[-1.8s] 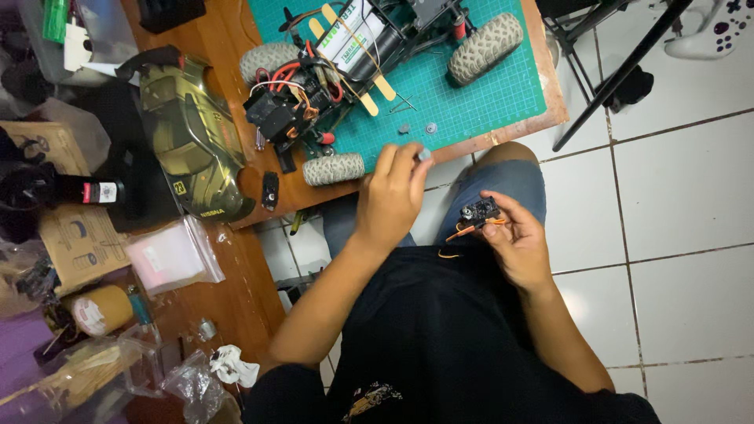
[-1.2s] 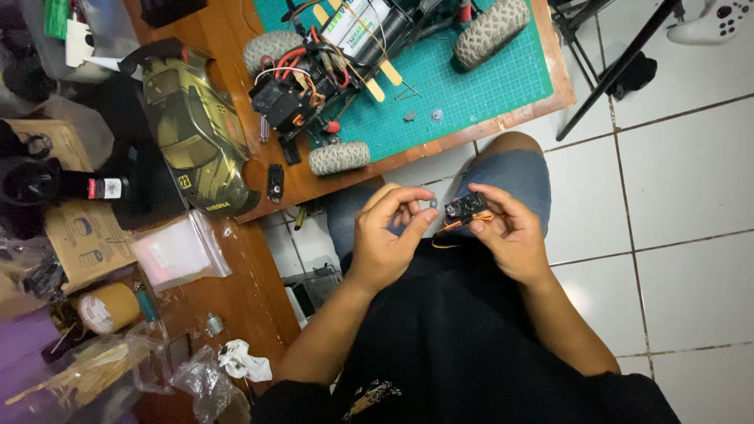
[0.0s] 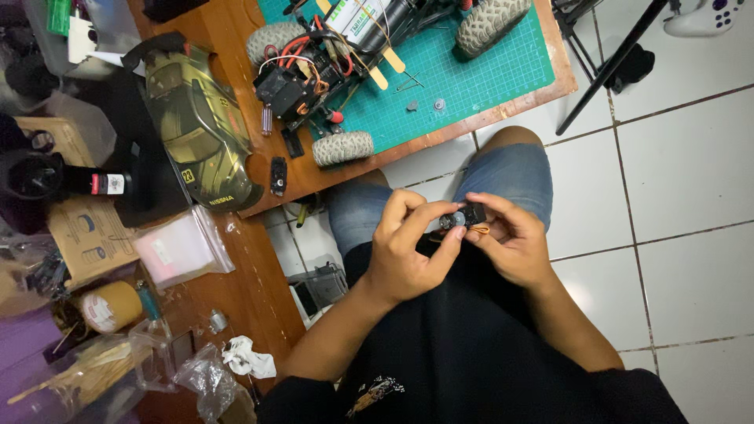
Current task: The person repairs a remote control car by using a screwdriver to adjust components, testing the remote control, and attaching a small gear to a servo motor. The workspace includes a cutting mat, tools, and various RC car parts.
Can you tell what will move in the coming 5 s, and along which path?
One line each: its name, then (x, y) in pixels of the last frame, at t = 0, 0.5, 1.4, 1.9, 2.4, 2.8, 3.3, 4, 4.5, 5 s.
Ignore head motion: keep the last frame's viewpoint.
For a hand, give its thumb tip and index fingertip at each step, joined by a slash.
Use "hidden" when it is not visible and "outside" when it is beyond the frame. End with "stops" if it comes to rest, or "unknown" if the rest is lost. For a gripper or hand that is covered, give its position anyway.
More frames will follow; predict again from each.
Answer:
black servo motor with orange wires: (464, 217) (466, 219) (465, 219) (467, 213) (479, 210) (488, 208) (483, 213) (473, 232) (472, 237) (470, 242)
small grey gear: (458, 219) hidden hidden (465, 213) (477, 209) (487, 207) (481, 212) (469, 231) (469, 236) (466, 241)
small grey gear: (411, 106) (411, 106) (411, 106) (411, 106) (432, 132) (451, 156) (480, 192) (474, 215) (472, 223) (471, 230)
left hand: (457, 229)/(451, 205) (457, 230)/(453, 214) (452, 227)/(449, 214) (410, 162)/(404, 139) (420, 117)/(416, 93) (421, 113)/(420, 92) (467, 199)/(468, 183) (458, 222)/(463, 210) (458, 229)/(460, 219) (456, 233)/(458, 223)
right hand: (469, 234)/(472, 196) (469, 235)/(470, 200) (463, 233)/(465, 200) (474, 229)/(474, 193) (486, 226)/(486, 189) (502, 222)/(485, 189) (491, 228)/(488, 190) (488, 248)/(475, 209) (487, 251)/(473, 213) (487, 255)/(469, 219)

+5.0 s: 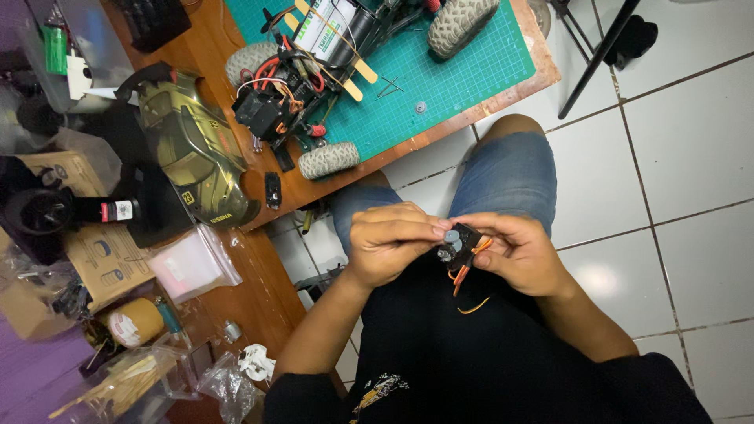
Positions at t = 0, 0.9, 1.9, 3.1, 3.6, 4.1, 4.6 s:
black servo motor with orange wires: (459, 245) (458, 250) (460, 244) (462, 246) (458, 257) (539, 224) (484, 259)
small grey gear: (451, 237) (451, 247) (453, 243) (455, 248) (451, 258) (539, 223) (479, 261)
small silver-grey gear: (421, 107) (421, 107) (425, 106) (456, 238) (451, 246) (420, 224) (460, 260)
left hand: (440, 239)/(439, 230) (438, 252)/(437, 246) (422, 125)/(420, 103) (443, 241)/(452, 225) (437, 250)/(449, 236) (409, 232)/(409, 216) (452, 270)/(457, 253)
right hand: (477, 258)/(458, 222) (476, 262)/(458, 227) (476, 257)/(460, 217) (477, 260)/(460, 221) (472, 269)/(456, 230) (542, 228)/(539, 189) (497, 272)/(483, 229)

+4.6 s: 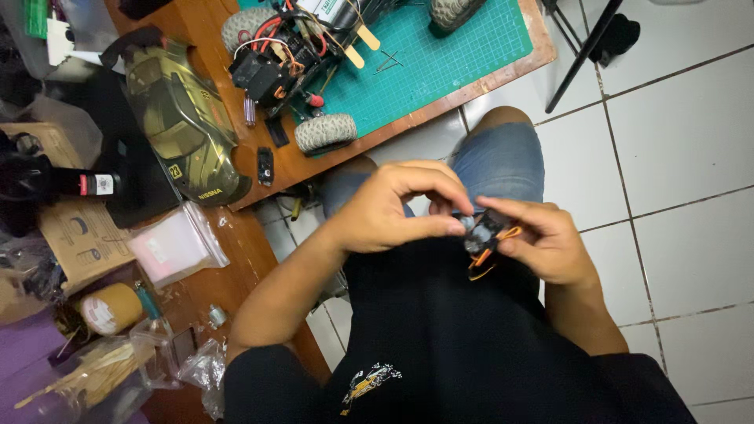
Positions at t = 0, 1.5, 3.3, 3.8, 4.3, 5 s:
black servo motor with orange wires: (485, 232) (532, 269) hidden hidden hidden (723, 228)
small grey gear: (482, 232) (541, 263) hidden hidden hidden hidden
left hand: (458, 231)/(464, 213) (447, 226)/(450, 214) (478, 184)/(476, 177) (514, 197)/(513, 193) (540, 252)/(538, 244) (543, 267)/(550, 270)
right hand: (499, 244)/(485, 202) (548, 285)/(532, 234) unknown

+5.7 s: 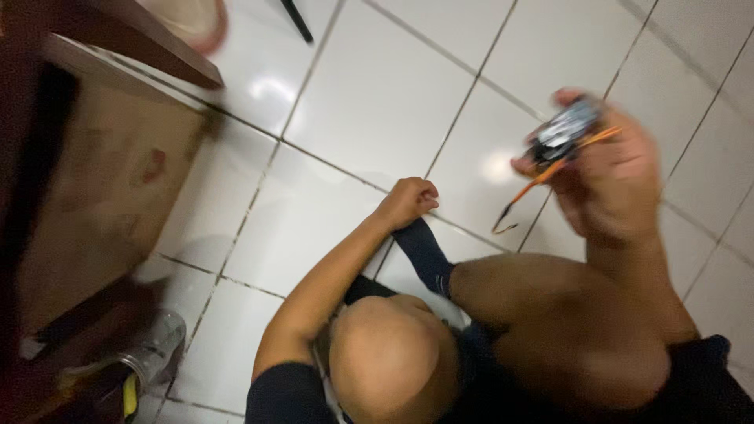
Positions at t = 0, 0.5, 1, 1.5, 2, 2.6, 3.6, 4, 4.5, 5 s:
black servo motor with orange wires: (565, 131) (401, 283) outside outside outside outside outside outside outside outside
small grey gear: (577, 117) (396, 272) outside outside outside outside outside outside outside outside
small silver-grey gear: hidden (296, 390) outside outside outside outside outside outside outside outside
left hand: (437, 204)/(435, 194) (313, 393)/(276, 395) outside outside outside outside outside outside outside outside
right hand: (594, 138)/(561, 112) (430, 307)/(379, 242) outside outside outside outside outside outside outside outside

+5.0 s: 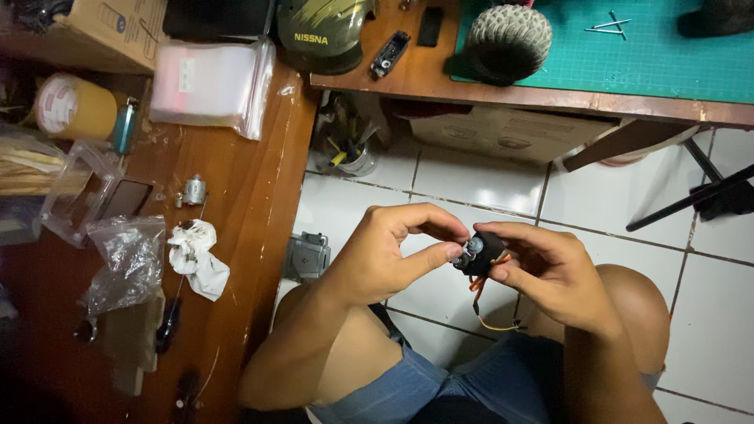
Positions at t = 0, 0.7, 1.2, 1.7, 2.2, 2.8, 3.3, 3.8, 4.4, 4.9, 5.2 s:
small grey gear: (475, 245) (475, 242) (472, 247) (473, 241) (471, 240) (473, 238) (474, 239) (474, 236) (475, 235) (474, 232) (472, 225)
small silver-grey gear: (465, 251) (465, 246) (463, 251) (465, 246) (463, 246) (465, 244) (466, 246) (465, 243) (463, 242) (465, 239) (464, 232)

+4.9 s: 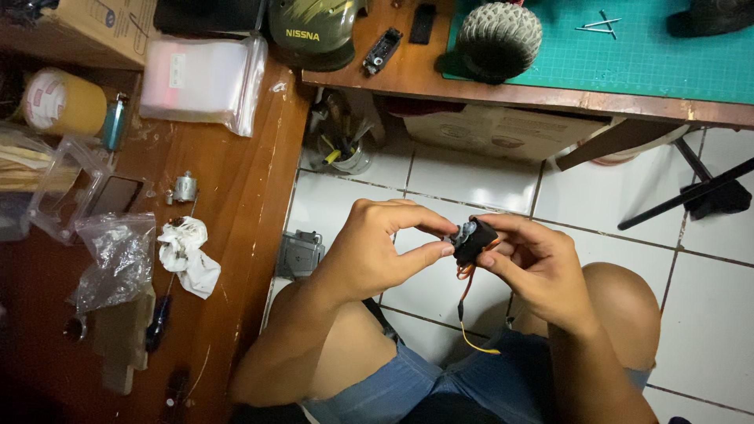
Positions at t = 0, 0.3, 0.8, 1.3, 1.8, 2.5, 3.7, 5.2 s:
left hand: (446, 250)/(453, 226) (443, 244)/(448, 221) (443, 237)/(449, 220) (441, 233)/(453, 222) (446, 233)/(449, 218) (447, 235)/(447, 224) (446, 237)/(444, 226) (449, 230)/(448, 224)
right hand: (482, 258)/(476, 220) (481, 258)/(476, 213) (479, 259)/(475, 215) (478, 262)/(474, 216) (476, 264)/(471, 219) (475, 268)/(469, 219) (472, 267)/(467, 218) (468, 268)/(463, 220)

